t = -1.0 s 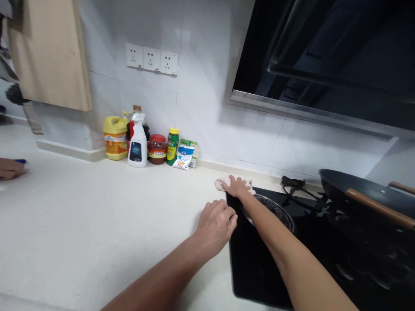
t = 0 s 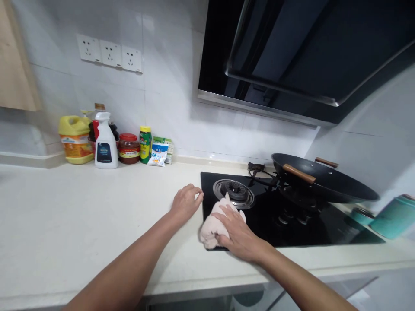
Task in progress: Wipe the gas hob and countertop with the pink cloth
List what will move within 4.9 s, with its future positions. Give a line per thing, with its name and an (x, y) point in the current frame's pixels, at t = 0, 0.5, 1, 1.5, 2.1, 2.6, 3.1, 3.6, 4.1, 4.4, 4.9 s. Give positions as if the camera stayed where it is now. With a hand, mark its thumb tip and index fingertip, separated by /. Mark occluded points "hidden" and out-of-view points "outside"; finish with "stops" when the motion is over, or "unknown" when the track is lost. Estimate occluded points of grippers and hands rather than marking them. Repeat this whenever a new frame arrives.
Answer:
pink cloth: (217, 223) (265, 246) (250, 232) (250, 230) (252, 242) (231, 240) (233, 244) (231, 245) (237, 253) (243, 263) outside
left hand: (200, 194)/(202, 196) (202, 197)/(203, 200) (202, 198)/(203, 200) (203, 201)/(204, 203) (211, 213)/(213, 214) (225, 219)/(222, 205) (224, 235)/(229, 211) (226, 225)/(231, 220) (229, 253)/(229, 228) (237, 246)/(237, 239) (359, 304)/(345, 288)
right hand: (218, 239)/(212, 216) (275, 268)/(261, 237) (255, 221)/(248, 221) (249, 215)/(246, 206) (249, 226)/(245, 219) (237, 209)/(237, 216) (262, 259)/(253, 227) (257, 249)/(250, 235) (260, 253)/(254, 225) (265, 262)/(254, 245) (389, 310)/(372, 290)

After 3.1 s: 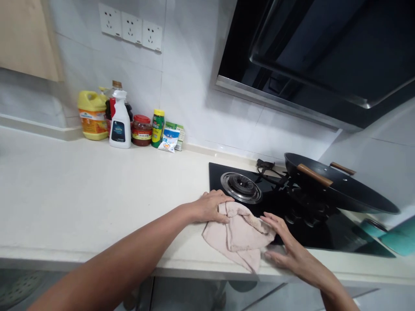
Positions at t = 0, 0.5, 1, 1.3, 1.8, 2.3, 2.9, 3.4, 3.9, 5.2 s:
pink cloth: (238, 233) (236, 235) (241, 242) (246, 252) outside outside outside outside outside (233, 229)
left hand: (230, 224)/(237, 202) (234, 215)/(238, 211) (235, 241)/(236, 218) (244, 236)/(243, 230) (363, 308)/(348, 291) (384, 286)/(389, 296) outside (369, 285)/(366, 278) (360, 291)/(356, 284) (207, 200)/(203, 196)
right hand: (266, 252)/(259, 221) (261, 241)/(255, 227) (263, 246)/(261, 219) (268, 255)/(258, 238) outside/(375, 297) outside outside/(402, 310) outside outside (283, 228)/(272, 221)

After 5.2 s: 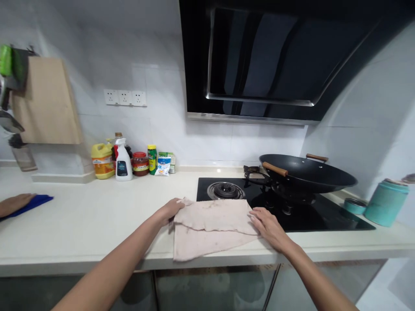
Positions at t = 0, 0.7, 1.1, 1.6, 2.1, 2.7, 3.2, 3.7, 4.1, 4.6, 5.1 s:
pink cloth: (213, 227) (239, 223) (238, 221) (234, 223) (235, 223) (251, 206) (247, 188) (218, 181) (206, 186) (204, 199) (240, 214)
left hand: (188, 207)/(186, 205) (228, 202)/(225, 196) (221, 221)/(218, 208) (225, 220)/(219, 207) (212, 207)/(211, 204) (191, 199)/(192, 200) (198, 207)/(200, 212) (195, 207)/(193, 215) (186, 197)/(188, 200) stops
right hand: (253, 219)/(248, 216) (270, 221)/(266, 220) (268, 220)/(264, 219) (245, 221)/(235, 216) (228, 219)/(225, 212) (238, 199)/(244, 195) (237, 184)/(237, 183) (211, 180)/(214, 177) (195, 185)/(198, 181) (194, 203)/(196, 197) (228, 209)/(231, 209)

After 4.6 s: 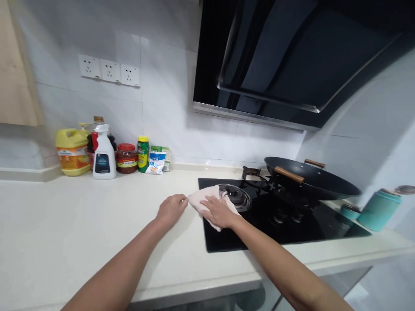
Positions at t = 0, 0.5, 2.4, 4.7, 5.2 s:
pink cloth: (211, 206) (255, 224) hidden (257, 200) (236, 230)
left hand: (186, 200)/(187, 204) (187, 202)/(189, 206) (191, 206)/(192, 210) (189, 204)/(191, 208) (195, 208)/(196, 211)
right hand: (202, 211)/(200, 202) (242, 218)/(242, 217) unknown

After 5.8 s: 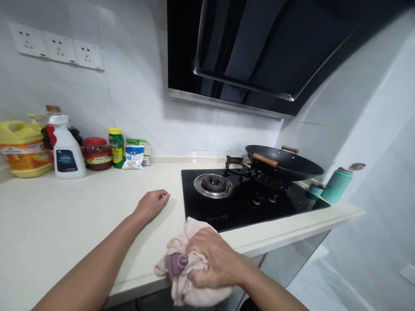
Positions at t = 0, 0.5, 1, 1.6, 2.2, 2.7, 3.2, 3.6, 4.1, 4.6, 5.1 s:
pink cloth: (194, 263) (253, 236) (198, 232) (184, 179) (157, 182) (165, 219) (166, 267) (167, 258) (78, 280) (40, 249) (153, 216)
left hand: (168, 196)/(169, 199) (170, 198)/(172, 201) (171, 200)/(174, 203) (183, 202)/(183, 209) (172, 189)/(171, 196) (168, 194)/(171, 193) (179, 242)/(177, 221) (205, 266)/(185, 230) (117, 274)/(112, 244) (91, 234)/(79, 218) (176, 220)/(172, 202)
right hand: (193, 280)/(190, 262) (250, 222)/(250, 223) (193, 234)/(189, 226) (179, 175)/(183, 175) (147, 183)/(151, 178) (145, 221)/(150, 201) (184, 239)/(174, 238) (247, 212)/(244, 209) (245, 217)/(243, 210) (255, 234)/(248, 217) (256, 232)/(249, 217)

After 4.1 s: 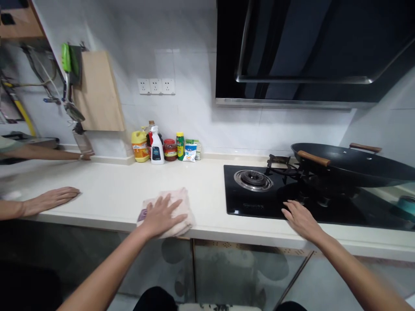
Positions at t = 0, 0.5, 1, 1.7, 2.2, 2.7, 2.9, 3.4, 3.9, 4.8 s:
pink cloth: (167, 213) (151, 195) (203, 191) (164, 185) (204, 168) (214, 168) (215, 174) (213, 202) (211, 221) (288, 227)
left hand: (184, 217)/(180, 201) (170, 193)/(164, 184) (218, 197)/(215, 185) (179, 185)/(173, 176) (214, 167)/(212, 164) (224, 167)/(222, 167) (225, 173)/(223, 172) (229, 205)/(223, 194) (229, 235)/(227, 215) (319, 253)/(309, 225)
right hand: (283, 210)/(282, 204) (292, 227)/(286, 211) (293, 226)/(288, 211) (292, 230)/(287, 212) (293, 229)/(287, 209) (292, 224)/(287, 209) (291, 221)/(286, 209) (291, 220)/(286, 209) (292, 219)/(286, 209) (305, 212)/(296, 204)

